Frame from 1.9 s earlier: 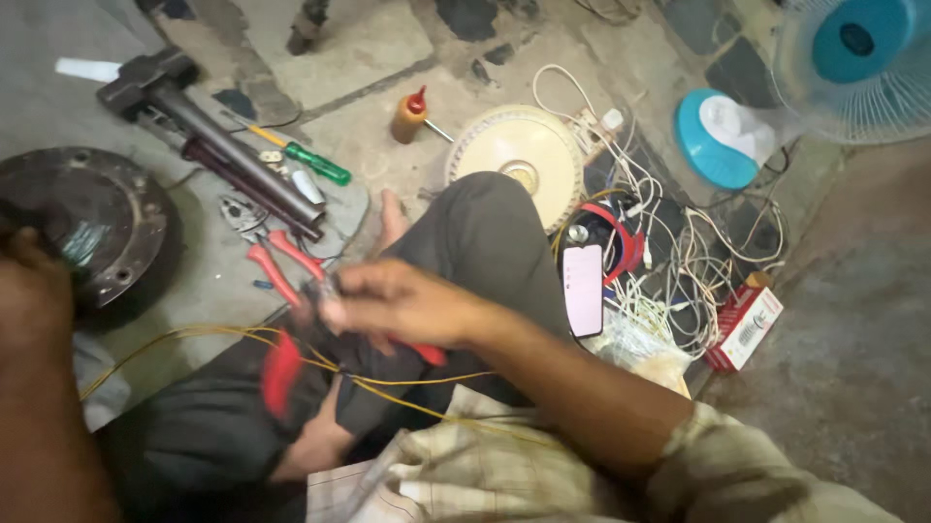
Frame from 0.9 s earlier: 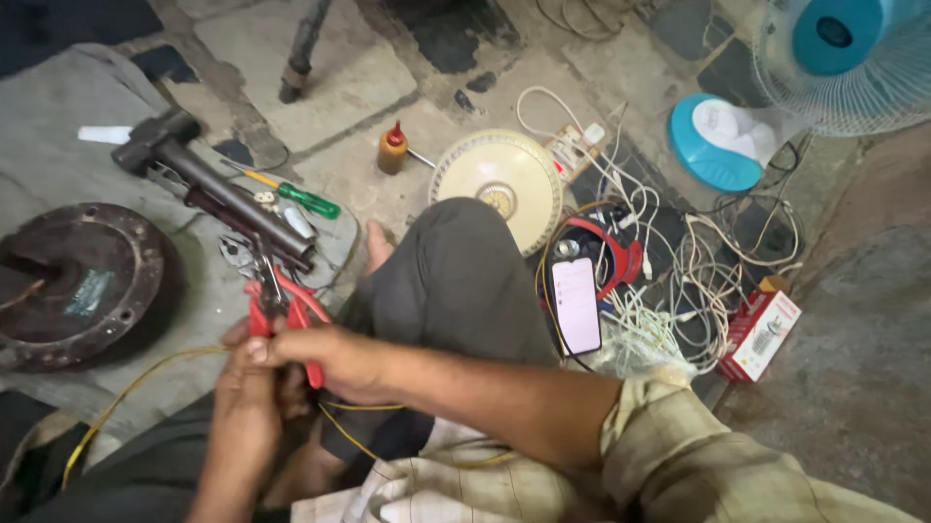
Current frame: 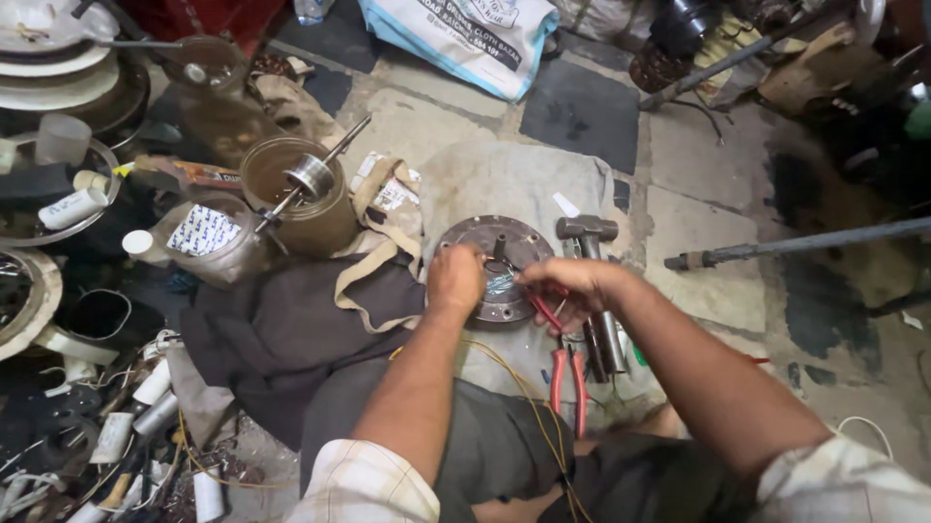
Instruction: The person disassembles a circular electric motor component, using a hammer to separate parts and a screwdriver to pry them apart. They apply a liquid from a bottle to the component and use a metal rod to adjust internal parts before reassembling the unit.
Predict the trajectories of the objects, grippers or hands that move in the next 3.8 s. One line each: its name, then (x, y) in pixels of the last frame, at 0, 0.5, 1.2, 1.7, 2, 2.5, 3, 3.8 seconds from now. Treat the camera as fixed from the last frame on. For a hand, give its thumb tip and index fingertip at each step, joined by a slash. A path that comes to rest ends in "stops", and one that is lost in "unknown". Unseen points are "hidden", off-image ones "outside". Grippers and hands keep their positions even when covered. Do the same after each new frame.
red-handled wire cutters: (541, 299) (512, 289) (498, 288) (566, 371) (568, 370) (606, 358) stops
green and yellow screwdriver: (631, 307) (631, 307) (631, 307) (631, 307) (631, 307) (640, 295) (642, 314) (562, 284)
left hand: (483, 256)/(480, 256) (477, 267)/(468, 265) (480, 269)/(466, 267) (490, 244)/(498, 228) (512, 244)/(514, 223) (529, 255)/(530, 236) (552, 242)/(554, 227) (525, 222)/(529, 220)
right hand: (518, 278)/(532, 305) (501, 269)/(519, 302) (509, 283)/(507, 310) (563, 381)/(588, 358) (551, 389)/(581, 350) (646, 335)/(647, 319) (639, 320)/(646, 324) (564, 299)/(565, 280)

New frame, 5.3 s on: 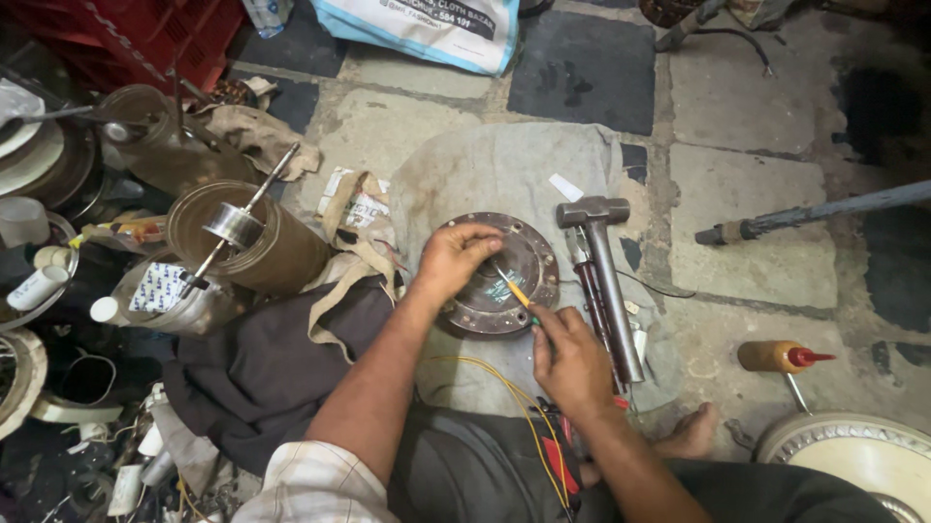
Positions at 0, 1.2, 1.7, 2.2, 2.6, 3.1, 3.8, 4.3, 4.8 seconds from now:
green and yellow screwdriver: (529, 308) (523, 310) (525, 313) stops
right hand: (536, 331)/(533, 306) (526, 325)/(526, 305) (530, 330)/(531, 306) (522, 329)/(521, 311) stops

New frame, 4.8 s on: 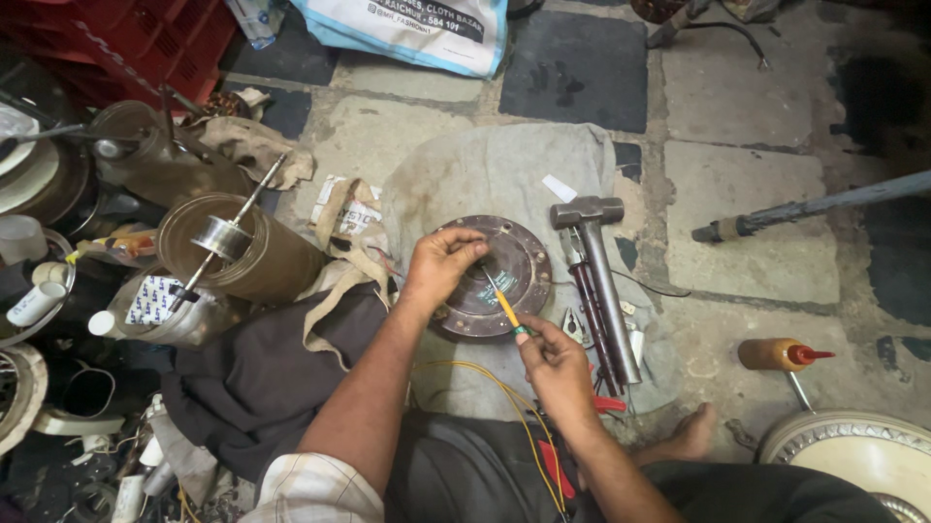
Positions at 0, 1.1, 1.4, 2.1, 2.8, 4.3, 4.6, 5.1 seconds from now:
green and yellow screwdriver: (515, 323) (525, 319) (643, 312) (618, 321) stops
metal-handled hammer: (601, 273) (601, 273) (601, 273) (601, 273) (607, 267) (692, 371) (606, 316) (699, 362)
round metal motor cover: (484, 276) (484, 276) (484, 276) (456, 271) (464, 272) (457, 284) (457, 274) (463, 281)
brown motor housing with copper windings: (484, 283) (484, 283) (484, 283) (457, 277) (461, 278) (452, 291) (451, 282) (458, 289)
left hand: (482, 248)/(483, 239) (476, 245)/(478, 236) (410, 244)/(400, 240) (461, 282)/(406, 230) (505, 271)/(456, 221) (506, 277)/(450, 221) (505, 271)/(459, 213) (507, 273)/(466, 216)
right hand: (518, 339)/(516, 320) (540, 329)/(536, 309) (638, 316)/(653, 298) (533, 263)/(546, 249) (585, 302)/(595, 312) (600, 380)/(620, 389) (591, 375)/(608, 373) (609, 388)/(622, 389)

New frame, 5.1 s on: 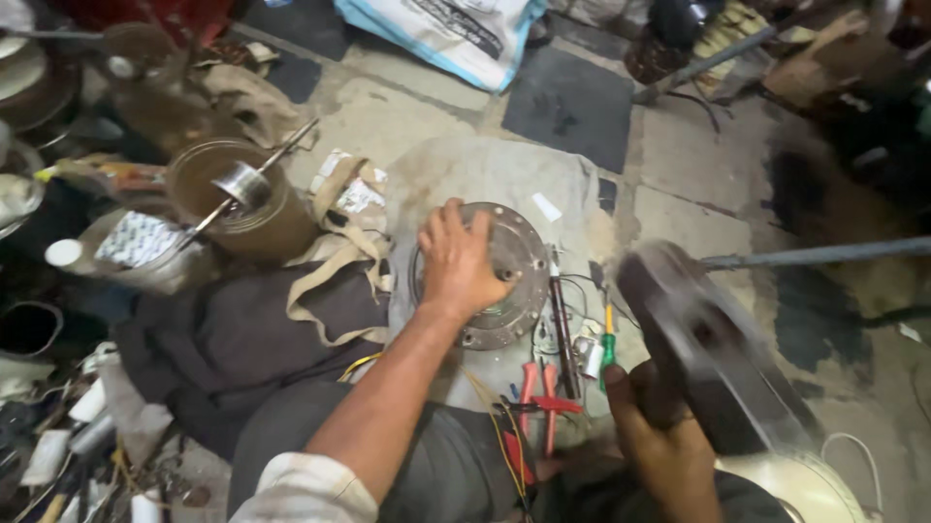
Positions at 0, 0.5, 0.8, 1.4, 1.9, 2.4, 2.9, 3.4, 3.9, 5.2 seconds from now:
metal-handled hammer: (684, 370) (583, 334) (665, 341) (588, 291) (599, 314) stops
round metal motor cover: (484, 276) (488, 270) (476, 278) (482, 289) (519, 204) (519, 367) (560, 385) (622, 289) (610, 296) (602, 286)
brown motor housing with copper windings: (479, 282) (483, 275) (471, 283) (486, 296) (490, 305) (490, 305) (490, 305) (489, 299) (493, 314) (496, 315)
left hand: (516, 278)/(490, 220) (507, 281)/(486, 222) (506, 284)/(483, 223) (495, 277)/(454, 243) (466, 208)/(439, 165) (482, 371)/(491, 351) (512, 404)/(526, 376) (432, 285)/(413, 279) (441, 288)/(443, 267) (474, 300)/(445, 272)
right hand: (599, 390)/(608, 394) (565, 383)/(571, 388) (607, 366)/(617, 376) (587, 317)/(604, 308) (585, 219)/(599, 195) (532, 469)/(523, 435) (646, 390)/(619, 377) (658, 318)/(639, 308) (636, 326)/(630, 316) (624, 327)/(625, 329)

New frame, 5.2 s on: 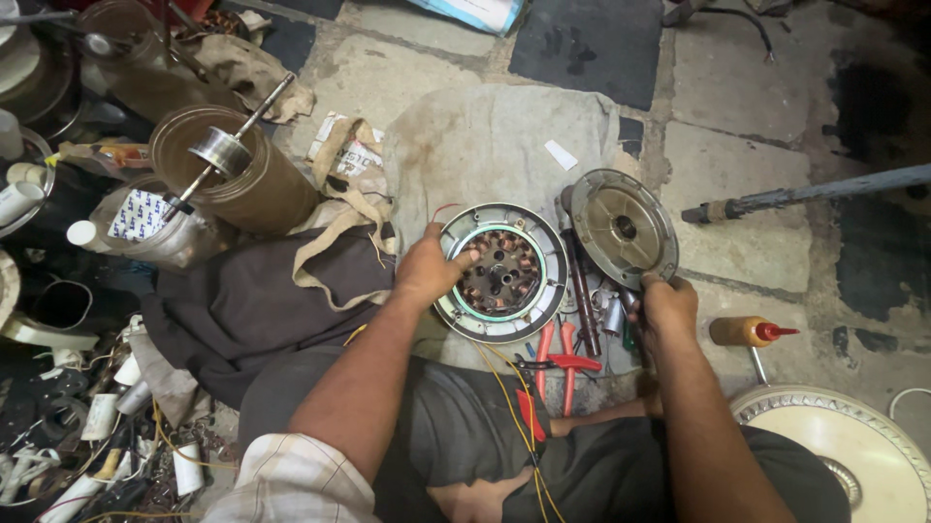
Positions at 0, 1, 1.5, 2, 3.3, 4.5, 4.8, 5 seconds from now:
round metal motor cover: (623, 228) (642, 215) stops
brown motor housing with copper windings: (498, 273) (484, 260) (481, 257) (488, 254) (467, 230) (511, 242) (518, 247) (508, 216)
left hand: (475, 257)/(443, 228) (436, 235)/(426, 243) (432, 251)/(423, 239) (430, 241)/(424, 237) (469, 289)/(470, 302) (463, 278)/(442, 264) (484, 256)/(459, 238) (507, 257)/(493, 199)
right hand: (646, 273)/(649, 274) (500, 232)/(494, 207) (488, 234)/(499, 224) (536, 240)/(544, 232) (486, 288)/(497, 249) (550, 265)/(546, 243) (542, 249)/(540, 237) (536, 217)/(534, 207)

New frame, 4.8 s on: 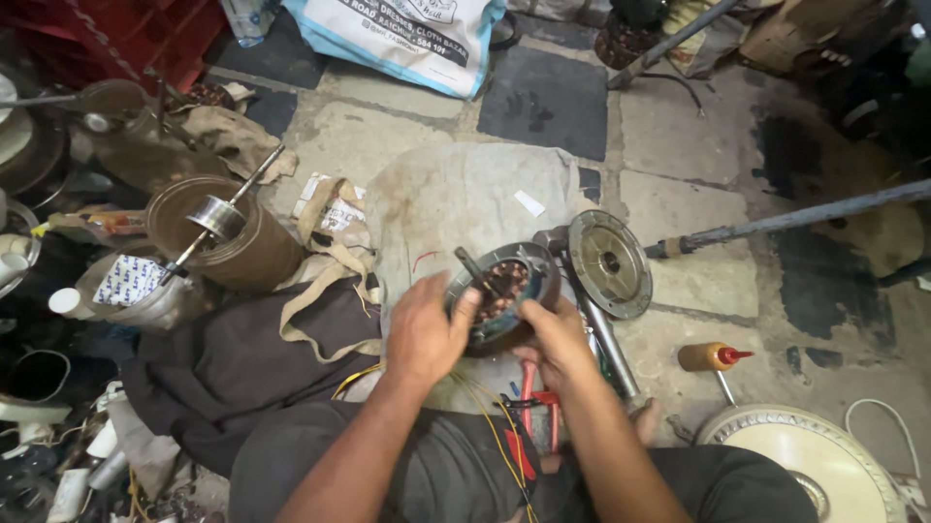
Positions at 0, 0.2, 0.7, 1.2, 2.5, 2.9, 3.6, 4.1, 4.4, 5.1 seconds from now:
metal-handled hammer: (592, 309) (592, 309) (580, 292) (578, 274) (534, 295) (528, 294) (562, 284) (553, 275) (551, 264) (549, 262)
brown motor housing with copper windings: (502, 298) (493, 270) (470, 242) (434, 240) (440, 248) (435, 246) (430, 243) (428, 243) (435, 246) (419, 246)
left hand: (470, 307)/(447, 291) (492, 307)/(479, 256) (473, 268)/(460, 227) (433, 230)/(412, 210) (448, 243)/(424, 209) (442, 239)/(417, 206) (437, 237)/(410, 204) (433, 237)/(406, 206) (440, 241)/(403, 208) (423, 237)/(392, 207)
right hand: (522, 299)/(520, 289) (516, 271)/(514, 262) (585, 331)/(610, 325) (588, 317)/(603, 314) (503, 305)/(514, 305) (503, 307)/(513, 305) (529, 296)/(537, 294) (523, 289)/(531, 284) (526, 281)/(535, 273) (520, 281)/(534, 271)

